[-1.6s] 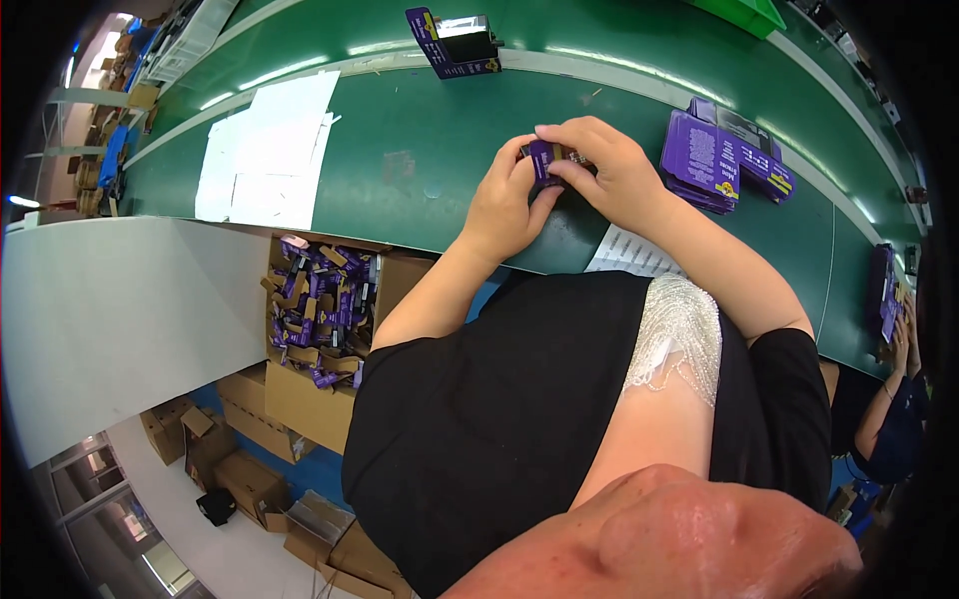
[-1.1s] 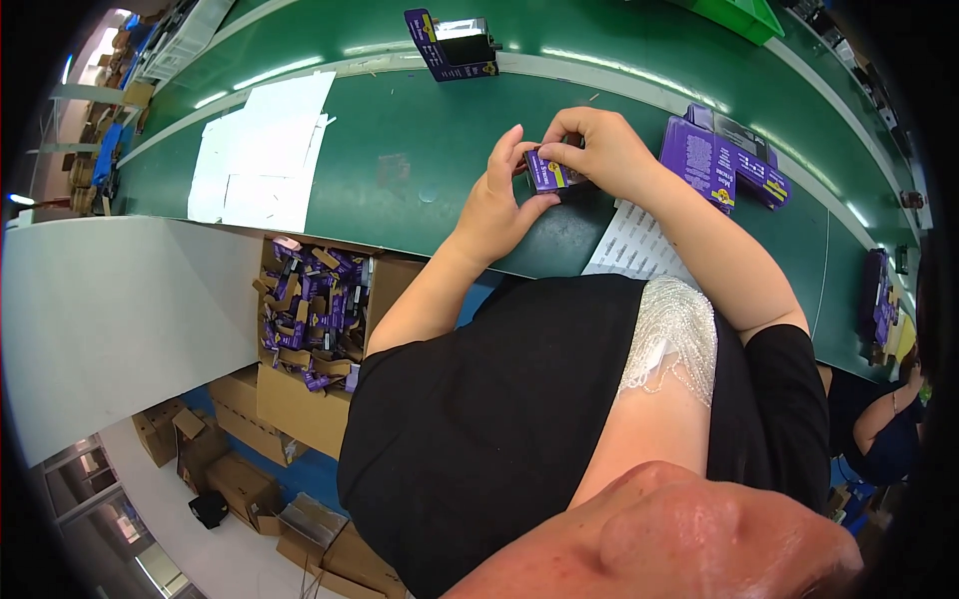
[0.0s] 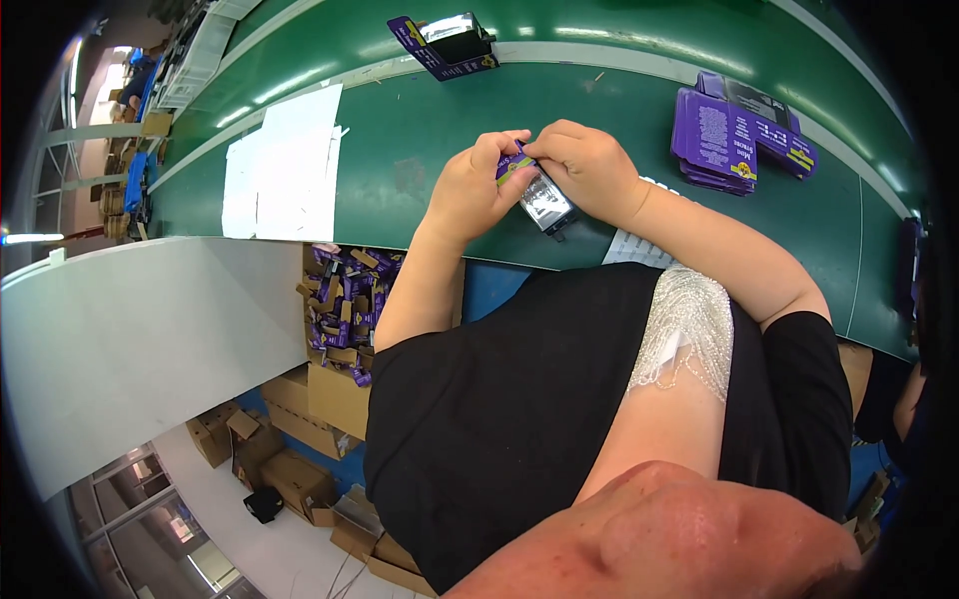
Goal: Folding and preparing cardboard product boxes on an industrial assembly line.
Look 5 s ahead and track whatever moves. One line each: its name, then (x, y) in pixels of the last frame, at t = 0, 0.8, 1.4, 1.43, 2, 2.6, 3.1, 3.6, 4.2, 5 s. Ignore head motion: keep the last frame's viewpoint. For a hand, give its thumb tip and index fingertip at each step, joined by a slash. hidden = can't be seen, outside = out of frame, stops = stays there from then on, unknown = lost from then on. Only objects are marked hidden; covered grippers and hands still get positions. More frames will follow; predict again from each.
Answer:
purple box with black strobe light: (539, 195) (514, 178) (413, 101) (406, 99) stops
purple box with black strobe light: (448, 46) (445, 43) (534, 123) (541, 133) (560, 159) (550, 161) (562, 160) (550, 188) (533, 197) (522, 191)
left hand: (531, 175)/(510, 152) (484, 144)/(485, 124) (402, 102)/(403, 86) (413, 112)/(415, 95) (540, 183)/(523, 142) (558, 190)/(534, 141) (556, 192)/(520, 129) (543, 178)/(521, 126) (525, 182)/(516, 157) (494, 165)/(483, 155)
right hand: (543, 152)/(533, 149) (509, 62)/(484, 41) (585, 133)/(539, 97) (595, 145)/(549, 107) (577, 166)/(540, 145) (558, 147)/(544, 139) (556, 147)/(563, 146) (547, 157)/(544, 152) (544, 155)/(536, 153) (549, 163)/(532, 155)

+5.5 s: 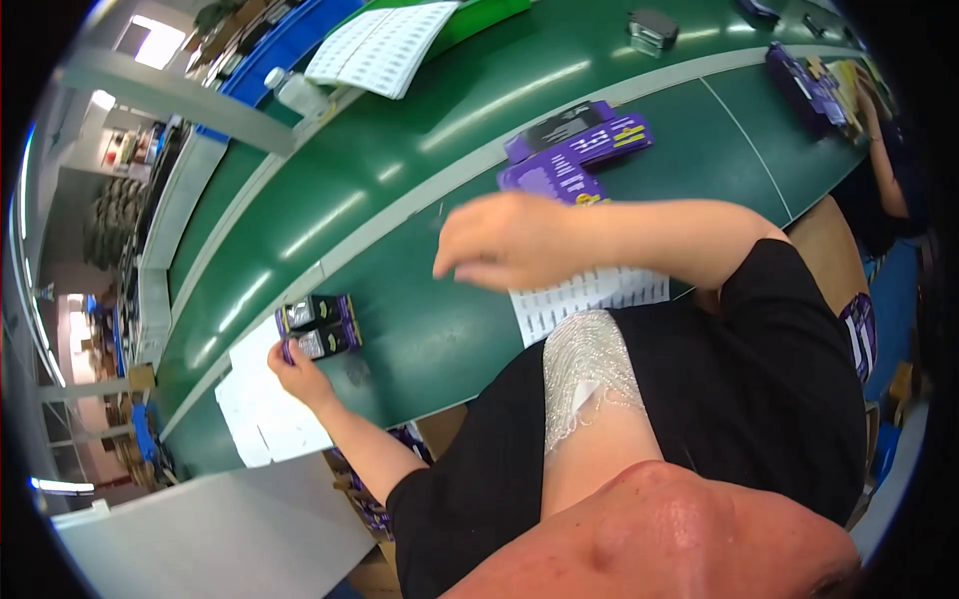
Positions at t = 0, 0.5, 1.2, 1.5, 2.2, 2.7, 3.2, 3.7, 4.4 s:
black mini strobe light: (652, 30) (626, 31) (706, 114) (695, 118) stops
purple cardboard product box: (566, 156) (566, 156) (566, 156) (566, 156) (554, 173) (565, 173) stops
small white barcode sticker: hidden hidden hidden hidden hidden hidden (610, 162) (535, 133) (534, 131)
left hand: (290, 347)/(282, 345) (275, 382)/(252, 383) (331, 330)/(320, 324) (373, 324)/(364, 314) (533, 222)/(508, 196) (541, 287)/(530, 268) (511, 202)/(496, 179) (557, 183)/(531, 156) (559, 180)/(533, 150)
right hand: (470, 266)/(449, 266) (630, 42)/(632, 13) (714, 135)/(702, 98) (707, 137)/(691, 105) (610, 153)/(585, 127) (599, 256)/(595, 248) (621, 159)/(628, 152) (546, 124)/(548, 102) (545, 125)/(548, 106)

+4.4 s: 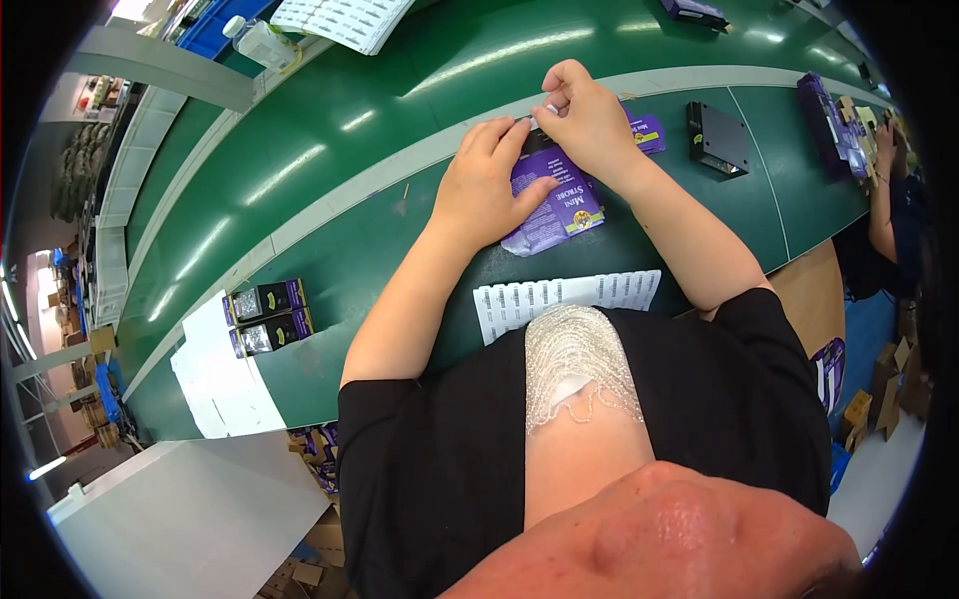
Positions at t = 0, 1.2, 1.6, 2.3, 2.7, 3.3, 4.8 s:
black mini strobe light: (718, 139) (718, 139) (718, 139) (713, 127) (726, 165) (416, 306) (415, 326)
purple cardboard product box: (695, 12) (695, 12) outside (366, 285) (392, 320) (367, 376) (320, 476)
left hand: (549, 181)/(524, 141) (541, 147)/(543, 107) (491, 124)/(478, 78) (339, 264)/(334, 223) (392, 305)/(357, 275) (408, 320)/(377, 282) (435, 328)/(353, 303)
right hand: (543, 112)/(551, 92) (580, 69)/(575, 67) outside (697, 132)/(721, 104) (724, 186)/(750, 153) (481, 285)/(439, 222) (385, 324)/(389, 318)

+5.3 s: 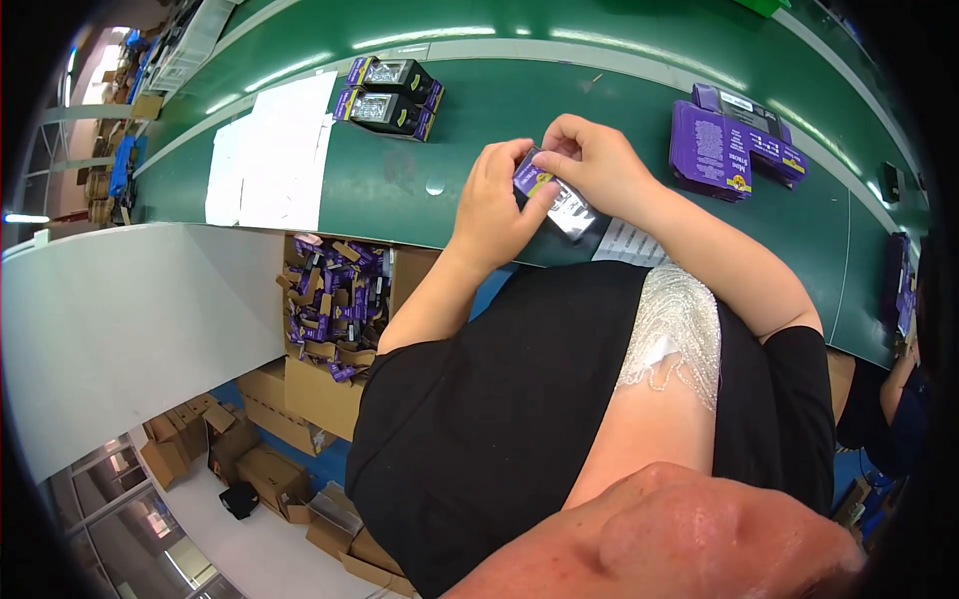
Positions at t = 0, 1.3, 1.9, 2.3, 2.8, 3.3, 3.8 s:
black mini strobe light: (566, 208) (533, 219) (535, 221) (536, 221) (536, 222) (535, 223) (545, 212)
left hand: (553, 195)/(531, 132) (509, 192)/(524, 170) (506, 193)/(520, 171) (509, 195)/(519, 176) (509, 195)/(507, 178) (511, 196)/(508, 183) (529, 227)/(531, 177)
right hand: (545, 162)/(551, 161) (551, 176)/(544, 174) (547, 175)/(542, 173) (545, 178)/(545, 178) (542, 185)/(538, 181) (546, 184)/(533, 174) (566, 172)/(548, 149)

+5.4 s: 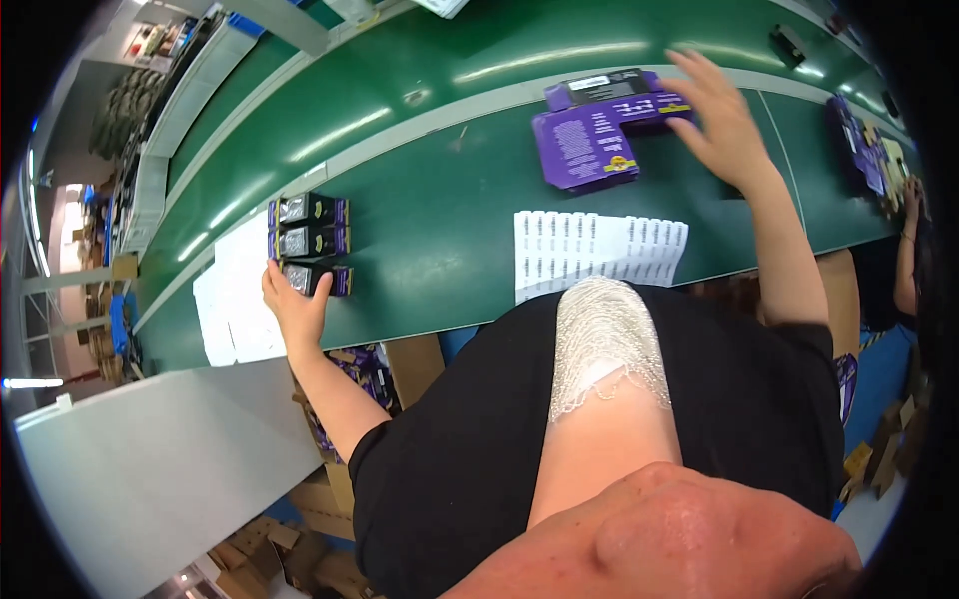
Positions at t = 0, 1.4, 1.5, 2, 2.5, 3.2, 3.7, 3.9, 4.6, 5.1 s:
purple cardboard product box: (596, 129) (504, 165) (511, 174) (532, 195) (502, 197) (493, 192) (508, 190) (484, 151) (445, 206) (444, 218)
black mini strobe light: (787, 45) (787, 45) (787, 45) (787, 45) (787, 45) (787, 45) (787, 45) (787, 45) (595, 9) (378, 206)
left hand: (321, 282)/(269, 269) (490, 201)/(430, 145) (494, 210)/(440, 149) (507, 233)/(448, 155) (476, 210)/(462, 173) (489, 216)/(466, 184) (494, 223)/(478, 186) (445, 198)/(428, 159) (448, 232)/(427, 197) (442, 248)/(416, 204)
right hand: (679, 116)/(668, 80) (540, 172)/(546, 147) (538, 187)/(538, 163) (553, 170)/(533, 155) (535, 201)/(508, 175) (521, 196)/(514, 185) (517, 178)/(509, 154) (504, 135)/(491, 136) (609, 20)/(622, 2) (459, 167)/(422, 120)

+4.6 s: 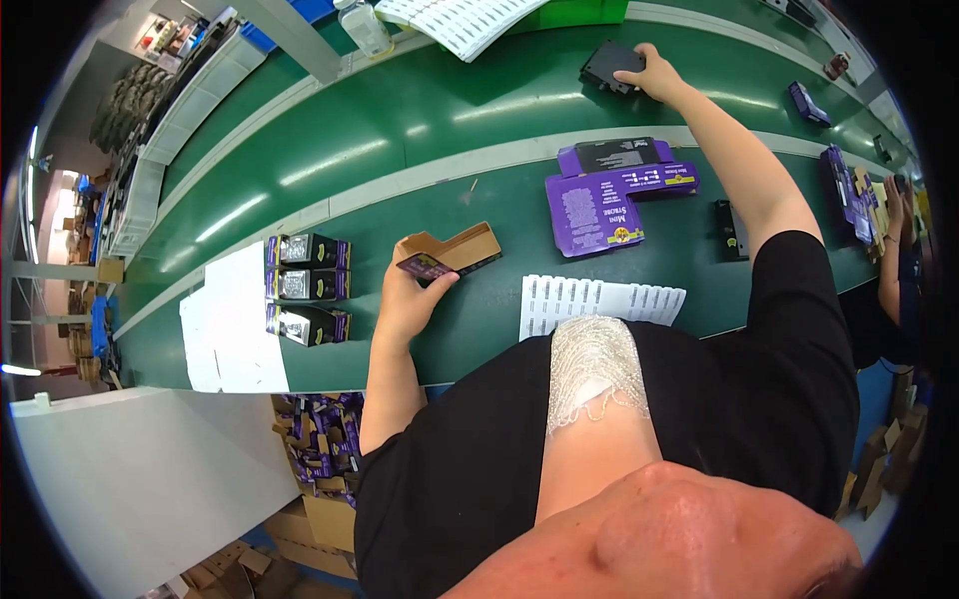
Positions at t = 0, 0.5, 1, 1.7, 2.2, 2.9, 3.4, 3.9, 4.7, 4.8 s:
purple cardboard product box: (447, 255) (442, 272) (433, 273) (435, 291) (446, 285) (425, 298) (427, 297) stops
black mini strobe light: (613, 67) (439, 241) (448, 276) (438, 303) (458, 301) (441, 344) stops
left hand: (449, 283)/(431, 245) (444, 299)/(421, 253) (457, 295)/(432, 253) (466, 302)/(425, 260) (466, 310)/(424, 253) (440, 308)/(422, 281) (443, 304)/(424, 287) stops
right hand: (620, 75)/(633, 57) (475, 226)/(443, 173) (474, 278)/(439, 260) (429, 286)/(426, 276) (441, 277)/(457, 270) (449, 278)/(442, 275) (449, 285)/(436, 285) (446, 276)/(439, 278) (445, 277)/(445, 283) (445, 278)/(445, 283)

